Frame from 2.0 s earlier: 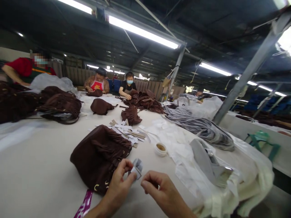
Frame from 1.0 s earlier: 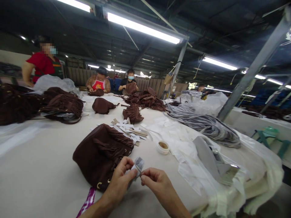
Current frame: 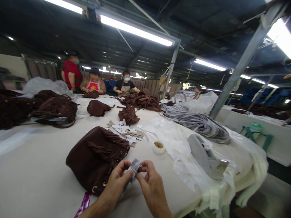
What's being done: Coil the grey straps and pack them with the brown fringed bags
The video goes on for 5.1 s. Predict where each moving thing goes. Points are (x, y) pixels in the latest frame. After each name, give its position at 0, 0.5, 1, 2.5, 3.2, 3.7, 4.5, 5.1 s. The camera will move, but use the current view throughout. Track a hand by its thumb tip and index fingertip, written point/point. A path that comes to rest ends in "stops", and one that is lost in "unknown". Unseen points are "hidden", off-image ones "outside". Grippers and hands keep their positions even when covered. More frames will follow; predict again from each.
left hand: (135, 169)/(132, 168) (133, 174)/(131, 170) (133, 174)/(133, 174) (130, 165)/(127, 166) (130, 164)/(127, 166) (130, 165)/(126, 165) (135, 177)/(131, 173) (133, 180)/(136, 178)
right hand: (138, 173)/(140, 168) (134, 177)/(132, 179) unknown

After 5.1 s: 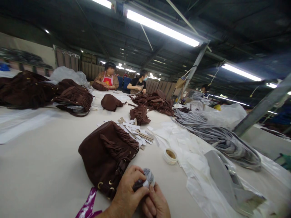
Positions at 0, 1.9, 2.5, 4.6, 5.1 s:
coiled grey strap: (147, 179) (53, 171) (65, 183) hidden hidden
brown fringed bag: (108, 156) (89, 134) (90, 135) (89, 137) (89, 137)
left hand: (144, 189)/(147, 187) (89, 143)/(100, 131) (78, 142)/(88, 128) unknown
right hand: (152, 184)/(146, 182) (131, 184)/(128, 178) (107, 145)/(105, 141) (166, 142)/(168, 141) (169, 144)/(172, 146)

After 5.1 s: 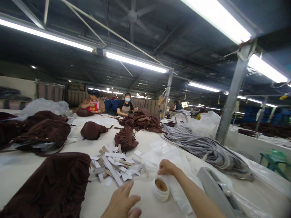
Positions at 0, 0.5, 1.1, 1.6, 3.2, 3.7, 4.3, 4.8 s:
white tissue paper strip: (150, 170) (149, 166) (160, 186) (166, 196) hidden hidden hidden hidden
left hand: (135, 213)/(138, 201) (132, 163)/(132, 166) (118, 200)/(120, 196) (162, 196)/(159, 177) outside unknown
right hand: (158, 173)/(162, 174) (157, 172)/(158, 171) (161, 180)/(164, 180) (162, 185)/(166, 186) unknown

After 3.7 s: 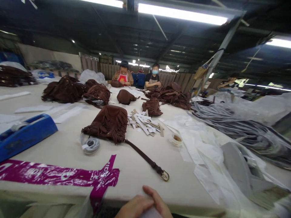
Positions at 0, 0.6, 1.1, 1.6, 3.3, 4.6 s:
white tissue paper strip: (135, 199) (116, 207) outside outside outside outside
brown bag strap with buckle: (146, 159) (138, 157) (125, 169) (126, 166) (115, 177) (115, 174)

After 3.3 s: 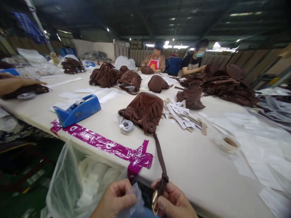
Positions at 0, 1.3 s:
left hand: (137, 198)/(126, 202) (140, 198)/(136, 211)
right hand: (159, 202)/(152, 189) (144, 188)/(147, 182)

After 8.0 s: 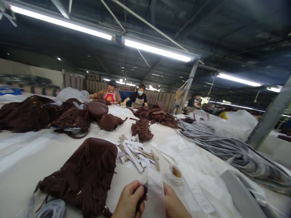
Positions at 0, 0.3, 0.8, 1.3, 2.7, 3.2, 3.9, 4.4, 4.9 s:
white tissue paper strip: (156, 194) (162, 186) outside outside hidden hidden hidden outside outside
brown bag strap with buckle: (108, 213) (109, 215) outside outside hidden outside outside outside outside
left hand: (147, 184)/(146, 194) (149, 188)/(147, 199) (161, 213)/(165, 200) (162, 213)/outside unknown
right hand: (145, 192)/(148, 192) (160, 172)/(160, 182) (168, 217)/(166, 203) (167, 217)/outside unknown

